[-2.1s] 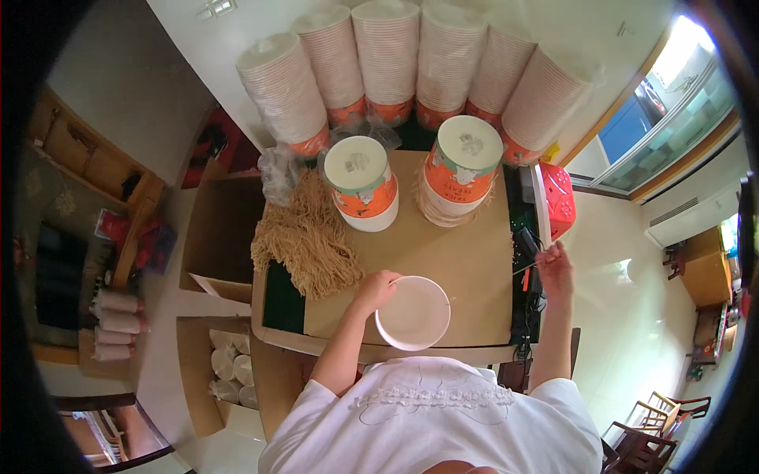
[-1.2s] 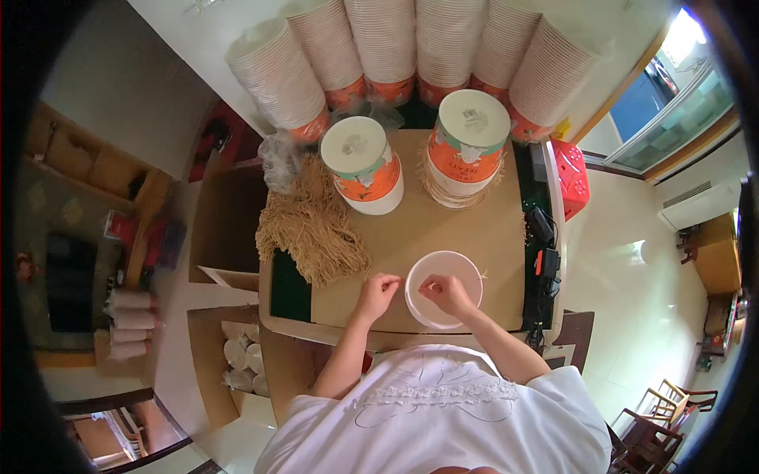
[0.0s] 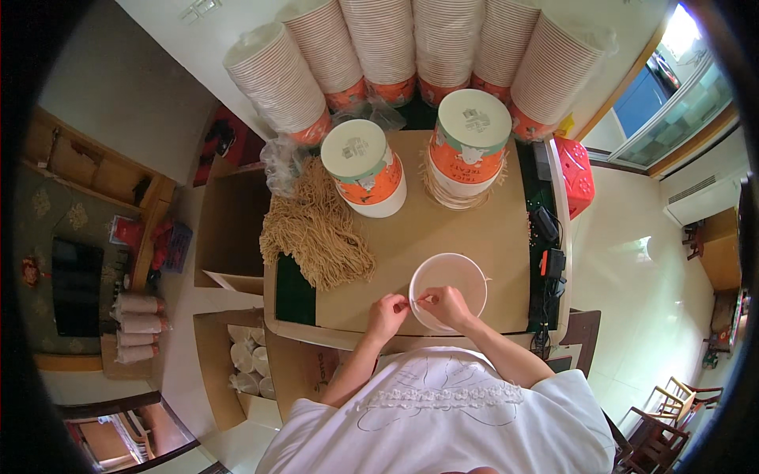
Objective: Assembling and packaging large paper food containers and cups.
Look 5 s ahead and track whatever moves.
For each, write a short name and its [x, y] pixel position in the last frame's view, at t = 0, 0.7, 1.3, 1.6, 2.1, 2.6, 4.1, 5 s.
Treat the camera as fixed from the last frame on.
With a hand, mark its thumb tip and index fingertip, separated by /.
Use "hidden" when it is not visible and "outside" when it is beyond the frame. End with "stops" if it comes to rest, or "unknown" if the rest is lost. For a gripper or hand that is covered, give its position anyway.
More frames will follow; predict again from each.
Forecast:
orange and white paper bucket: [448, 290] [453, 288] [454, 287] [454, 302] [454, 314] stops
piece of tan twine: [415, 301] [416, 299] [414, 309] [435, 305] [429, 281] [423, 286] [423, 287] [445, 321]
left hand: [409, 307]/[407, 302] [411, 304]/[410, 303] [405, 296]/[410, 302] [414, 283]/[412, 283] [428, 274]/[425, 278] [423, 293]/[419, 292] [416, 281]/[419, 286] [421, 286]/[424, 284]
right hand: [422, 303]/[422, 299] [422, 302]/[422, 297] [425, 333]/[421, 327] [436, 275]/[430, 268] [434, 278]/[438, 277] [428, 280]/[429, 279] stops

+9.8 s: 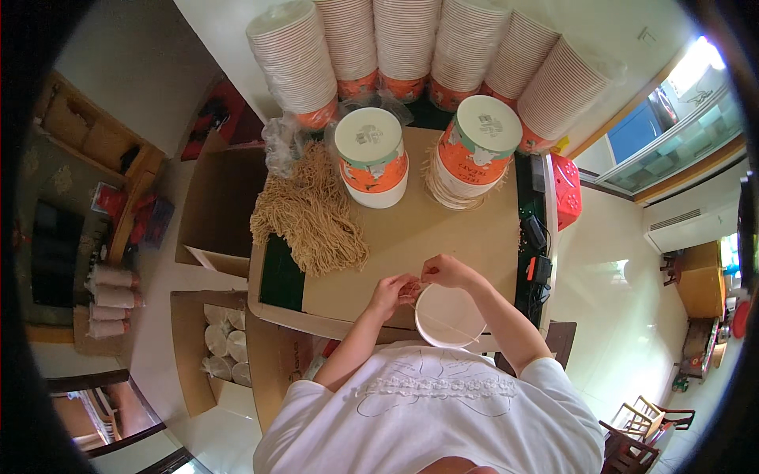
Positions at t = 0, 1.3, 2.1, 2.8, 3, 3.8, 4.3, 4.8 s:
piece of tan twine: [441, 319] [434, 298] [431, 290] [436, 282] [437, 288] [443, 273] stops
left hand: [409, 278]/[414, 281] [414, 278]/[415, 281] [427, 282]/[428, 282] [432, 277]/[431, 280] [429, 280]/[426, 281] [440, 273]/[442, 272] [446, 273]/[448, 276] [444, 277]/[445, 279]
right hand: [425, 279]/[425, 279] [424, 273]/[424, 274] [441, 281]/[441, 283] [438, 279]/[444, 282] [448, 285]/[451, 285] [450, 277]/[449, 281] [446, 265]/[446, 268] [448, 262]/[446, 265]

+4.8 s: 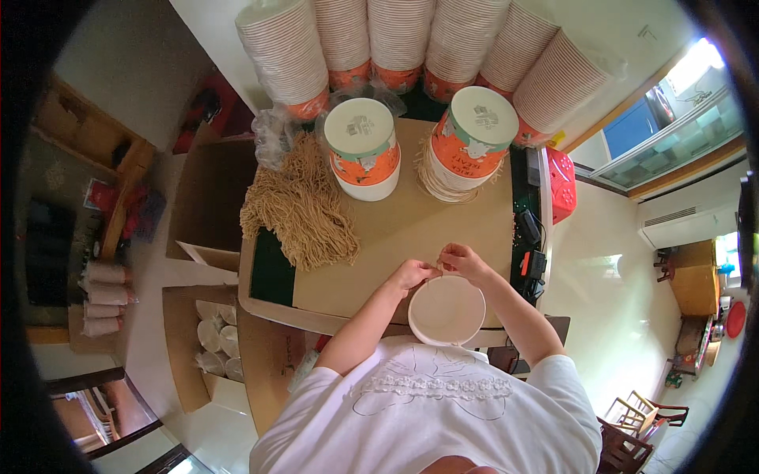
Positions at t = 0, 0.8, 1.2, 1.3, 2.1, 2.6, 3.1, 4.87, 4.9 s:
orange and white paper bucket: [447, 310] [437, 305] [455, 251] [452, 244] [402, 271] [435, 312] [438, 310] [445, 308] [444, 308]
piece of tan twine: [438, 268] [430, 264] [440, 251] [436, 253] hidden hidden [419, 280] [437, 311] [437, 312]
left hand: [438, 271]/[439, 274] [428, 249]/[424, 256] [429, 267]/[422, 261] [426, 265]/[421, 256] [445, 263]/[440, 285] [439, 279]/[432, 300] [414, 275]/[413, 279] stops
right hand: [442, 256]/[440, 259] [461, 280]/[461, 272] [466, 268]/[466, 261] [462, 271]/[461, 264] [470, 270]/[472, 245] [433, 282]/[427, 273] [432, 289]/[426, 285] [421, 281]/[424, 279] [421, 281]/[424, 279]

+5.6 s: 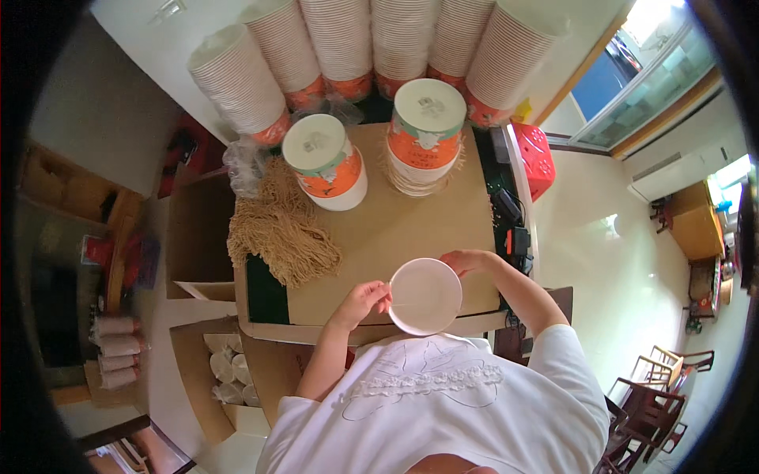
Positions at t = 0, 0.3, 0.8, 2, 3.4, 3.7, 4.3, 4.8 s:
orange and white paper bucket: [425, 296] [434, 303] [438, 288] [413, 92] [420, 118] [423, 117] [425, 123] [431, 119]
left hand: [388, 287]/[390, 300] [392, 284]/[397, 294] [391, 290]/[395, 301] [463, 170]/[466, 170] [422, 169]/[425, 167] [419, 172]/[422, 170] [412, 182]/[418, 181] [402, 194]/[406, 196]
right hand: [445, 279]/[434, 272] [440, 279]/[428, 273] [453, 248]/[446, 245] [463, 89]/[470, 82] [455, 132]/[455, 125] [452, 133]/[453, 126] [452, 174]/[448, 169] [447, 201]/[443, 182]

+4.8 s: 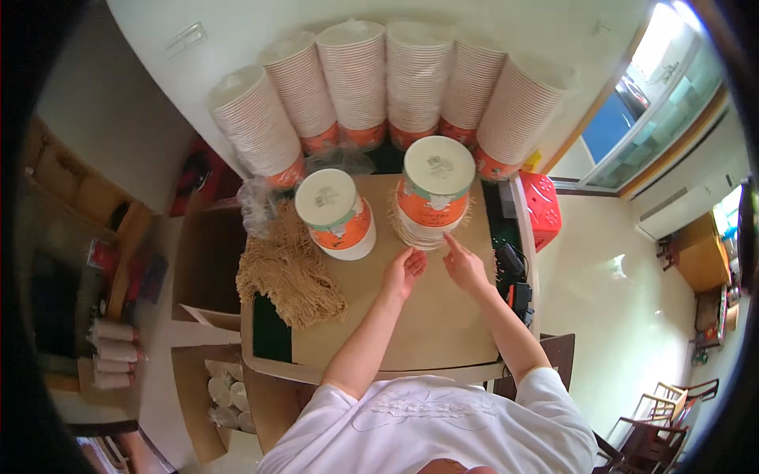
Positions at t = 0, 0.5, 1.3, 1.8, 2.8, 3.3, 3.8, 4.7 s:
orange and white paper bucket: [332, 209] [332, 209] [332, 211] [331, 207] [409, 291] [416, 296] stops
left hand: [408, 249]/[412, 251] [315, 247]/[317, 247] [311, 243]/[311, 246] [307, 239]/[308, 240] [331, 295]/[332, 293] [359, 302]/[355, 296] [438, 213]/[444, 190] [442, 203]/[438, 190]
right hand: [451, 258]/[448, 239] [377, 243]/[376, 236] [369, 231]/[368, 232] [371, 224]/[369, 228] [443, 300]/[440, 299] [473, 203]/[477, 200] [468, 199]/[470, 195] [469, 205]/[467, 207]

